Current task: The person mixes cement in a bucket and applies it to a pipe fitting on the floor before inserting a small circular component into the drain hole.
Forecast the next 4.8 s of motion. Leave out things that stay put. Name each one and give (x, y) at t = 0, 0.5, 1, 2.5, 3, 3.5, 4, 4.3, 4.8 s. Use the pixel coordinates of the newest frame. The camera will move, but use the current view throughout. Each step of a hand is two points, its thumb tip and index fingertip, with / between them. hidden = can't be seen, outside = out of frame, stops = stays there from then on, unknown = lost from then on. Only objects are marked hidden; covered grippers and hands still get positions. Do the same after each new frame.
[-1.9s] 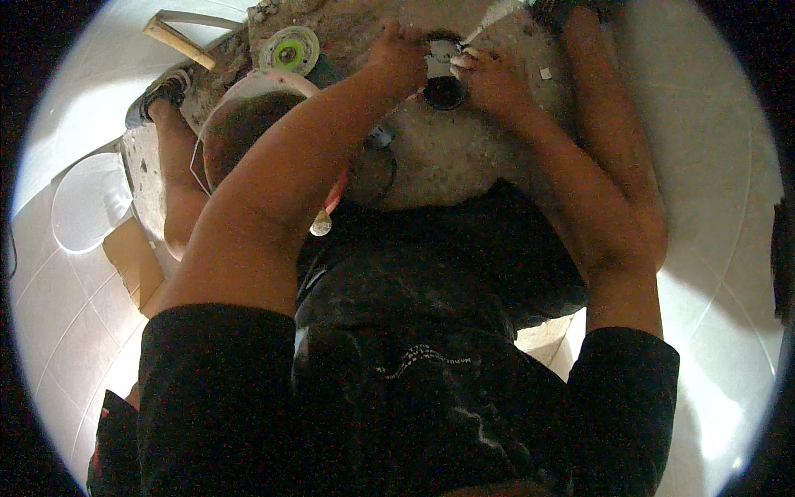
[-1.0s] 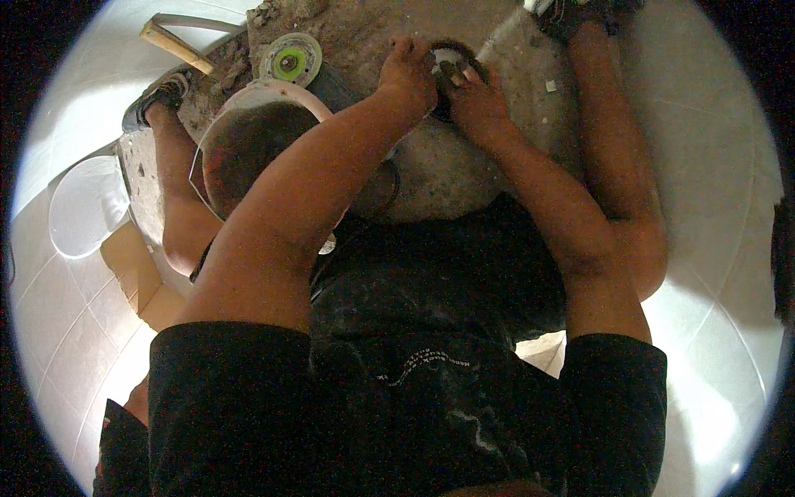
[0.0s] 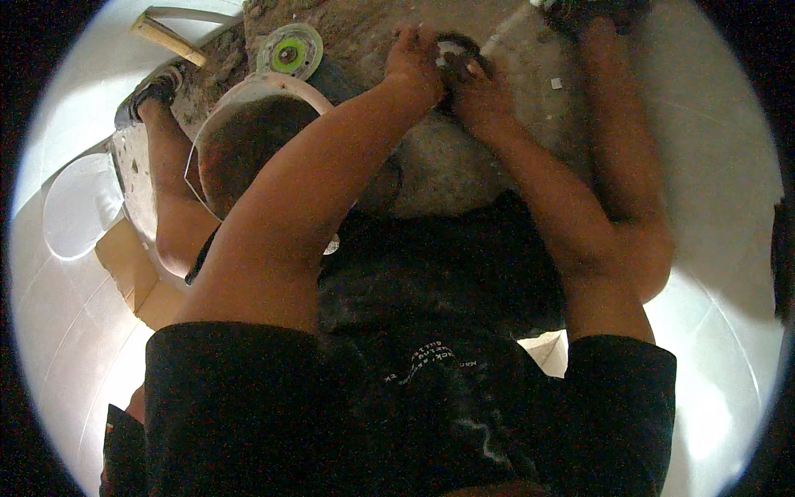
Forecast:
left hand: (432, 79)/(428, 60) (415, 87)/(421, 69) (421, 86)/(428, 63) (425, 77)/(427, 61) (431, 71)/(433, 54) (426, 67)/(426, 56) (195, 137)/(193, 109) (187, 162)/(186, 145) (193, 167)/(192, 149)
right hand: (451, 91)/(446, 68) (486, 72)/(467, 58) (466, 89)/(458, 72) (459, 91)/(451, 74) (445, 96)/(445, 72) (462, 98)/(471, 83) (437, 88)/(453, 84) (443, 81)/(457, 76) (449, 83)/(460, 77)

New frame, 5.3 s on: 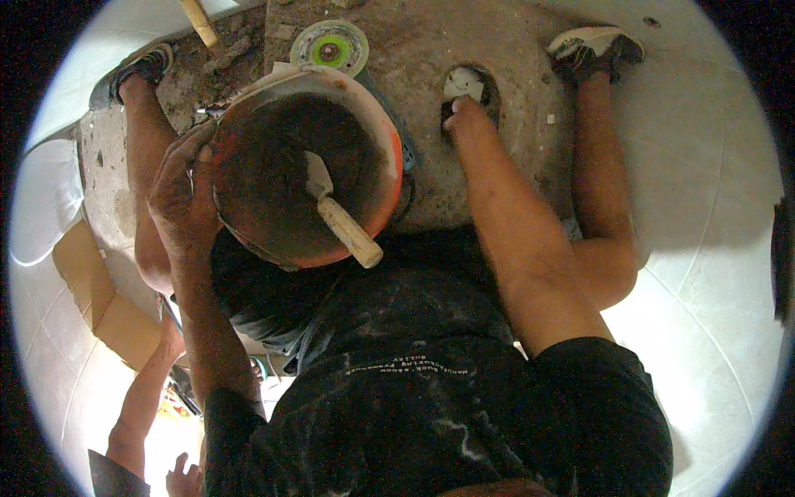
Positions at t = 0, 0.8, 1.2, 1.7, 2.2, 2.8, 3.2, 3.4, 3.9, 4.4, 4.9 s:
left hand: (206, 148)/(207, 128) (200, 152)/(203, 132) (198, 157)/(199, 134) (174, 137)/(169, 119) (220, 111)/(215, 75) (466, 148)/(461, 135) (466, 147)/(458, 126) (469, 143)/(462, 115) (481, 158)/(475, 144) (490, 139)/(465, 115) (467, 121)/(464, 118)
right hand: (447, 109)/(453, 109) (430, 105)/(436, 105) (517, 77)/(505, 84) (497, 51)/(451, 33) (472, 95)/(471, 80) (509, 121)/(514, 113) (508, 113)/(513, 106) (516, 114)/(518, 106) (522, 111)/(522, 101) (502, 111)/(492, 99) (506, 112)/(490, 100)

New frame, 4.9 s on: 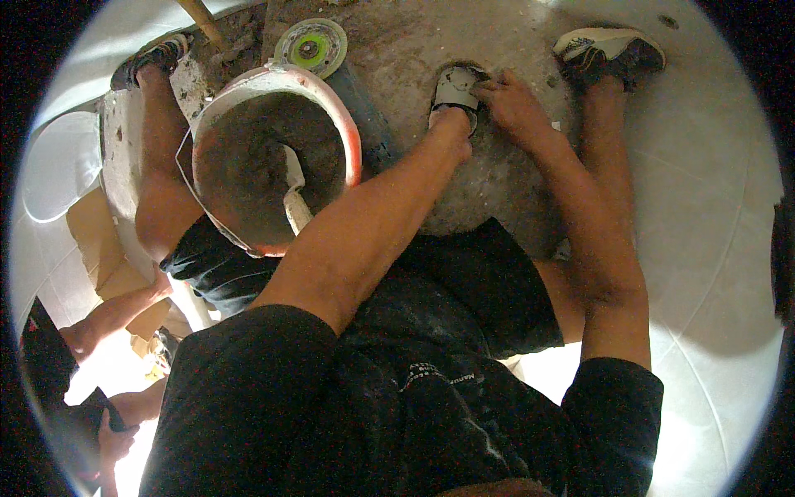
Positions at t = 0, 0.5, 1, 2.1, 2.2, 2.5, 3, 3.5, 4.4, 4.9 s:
left hand: (463, 113)/(463, 111) (455, 116)/(459, 112) (453, 105)/(460, 108) (447, 94)/(459, 90) (446, 93)/(462, 89) (448, 93)/(469, 91) (452, 89)/(469, 87) (451, 93)/(460, 91) (453, 84)/(467, 85) (478, 94)/(471, 91)
right hand: (495, 101)/(481, 90) (486, 100)/(479, 95) (493, 100)/(480, 88) (469, 111)/(456, 94) (468, 114)/(457, 95) (468, 117)/(454, 94) (470, 118)/(456, 95) (473, 109)/(462, 89) (491, 101)/(486, 81) (468, 101)/(459, 96)

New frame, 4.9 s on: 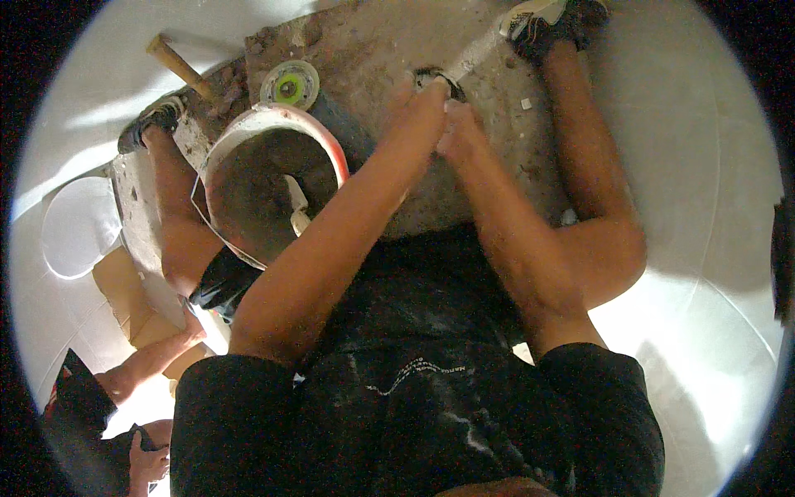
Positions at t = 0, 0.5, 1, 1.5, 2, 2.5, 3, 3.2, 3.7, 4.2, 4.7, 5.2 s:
orange cement bucket: (273, 183) (273, 183) (273, 183) (267, 200) (267, 221) (272, 219) (277, 226) (276, 229) (278, 218) (276, 208) stops
wooden-handled trowel: (298, 211) (298, 211) (298, 211) (282, 200) (312, 181) (310, 199) (316, 225) (328, 214) (345, 220) (446, 158) (423, 144) (420, 155)
left hand: (435, 89)/(431, 89) (199, 198)/(199, 174) (172, 177)/(171, 169) (197, 175)/(214, 157) (214, 170)/(225, 157) (219, 171)/(226, 152) (228, 177)/(231, 154) (226, 180)/(230, 158) (210, 190)/(210, 179) (193, 202)/(204, 195) (193, 200)/(210, 195) (198, 192)/(211, 190)
right hand: (438, 101)/(429, 98) (402, 95)/(418, 83) (324, 142)/(328, 135) (307, 238)/(312, 215) (363, 183)/(350, 156) (351, 197)/(333, 177) (366, 221)/(349, 203) (373, 223)/(357, 198) (399, 234)/(400, 201) (462, 189)/(471, 181) (437, 166)/(446, 163) (433, 182)/(444, 173)

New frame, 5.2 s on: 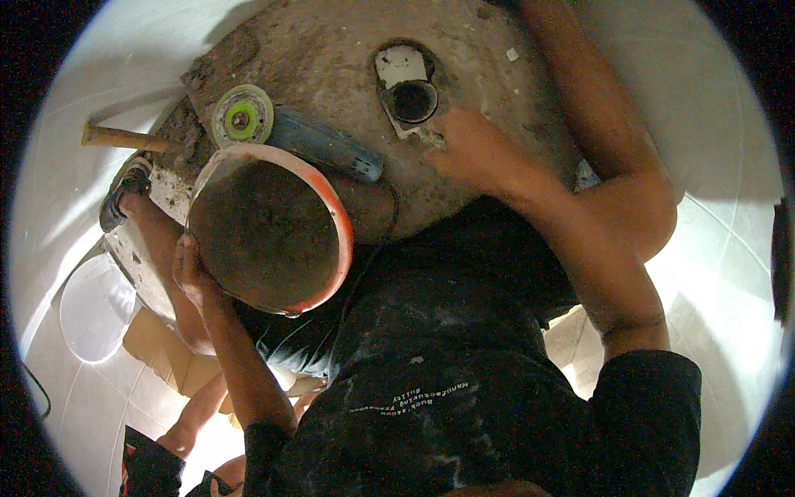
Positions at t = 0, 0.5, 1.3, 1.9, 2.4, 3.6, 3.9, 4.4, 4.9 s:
orange cement bucket: (268, 229) (269, 226) (267, 227) (266, 224) (281, 217) (280, 205) (279, 204) (284, 218) (303, 219)
wooden-handled trowel: (405, 130) (442, 120) (378, 141) (410, 128) (338, 225) (451, 167) (405, 169) (434, 144) (408, 225)
left hand: (187, 238)/(200, 231) (186, 236)/(200, 228) (187, 236)/(203, 233) (185, 233)/(203, 229) (184, 224)/(198, 216) (187, 212)/(202, 204) (187, 214)/(200, 203) (186, 215)/(203, 207) (215, 219)/(211, 213)
right hand: (428, 155)/(437, 141) (451, 127)/(438, 139) (360, 155)/(354, 166) (403, 137)/(393, 143) (387, 235)/(373, 196) (503, 181)/(473, 155) (448, 182)/(444, 173) (477, 152)/(505, 146) (432, 216)/(455, 219)

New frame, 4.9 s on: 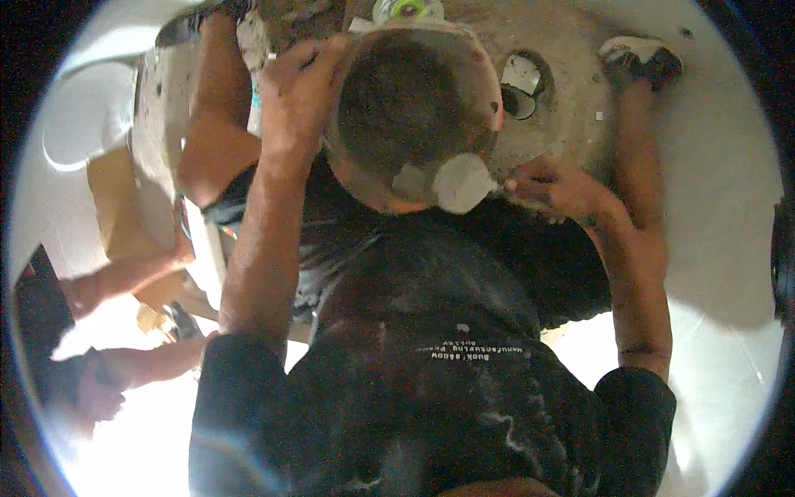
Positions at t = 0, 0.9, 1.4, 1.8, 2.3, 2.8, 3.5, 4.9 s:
orange cement bucket: (414, 117) (337, 122) (335, 123) (338, 124) (336, 125) (337, 125) (338, 125) (402, 114)
wooden-handled trowel: (478, 185) (508, 112) (497, 111) (508, 104) (502, 109) (495, 93) (498, 117) (448, 138)
left hand: (340, 59)/(335, 55) (254, 82)/(274, 85) (253, 87)/(269, 91) (254, 85)/(272, 95) (255, 84)/(274, 88) (253, 83)/(273, 84) (255, 83)/(273, 93) (323, 47)/(340, 58)
right hand: (507, 186)/(518, 202) (516, 131)/(519, 135) (504, 132)/(508, 135) (516, 120)/(518, 121) (513, 126)/(513, 123) (498, 110)/(507, 104) (505, 135)/(513, 124) (485, 145)/(491, 127)

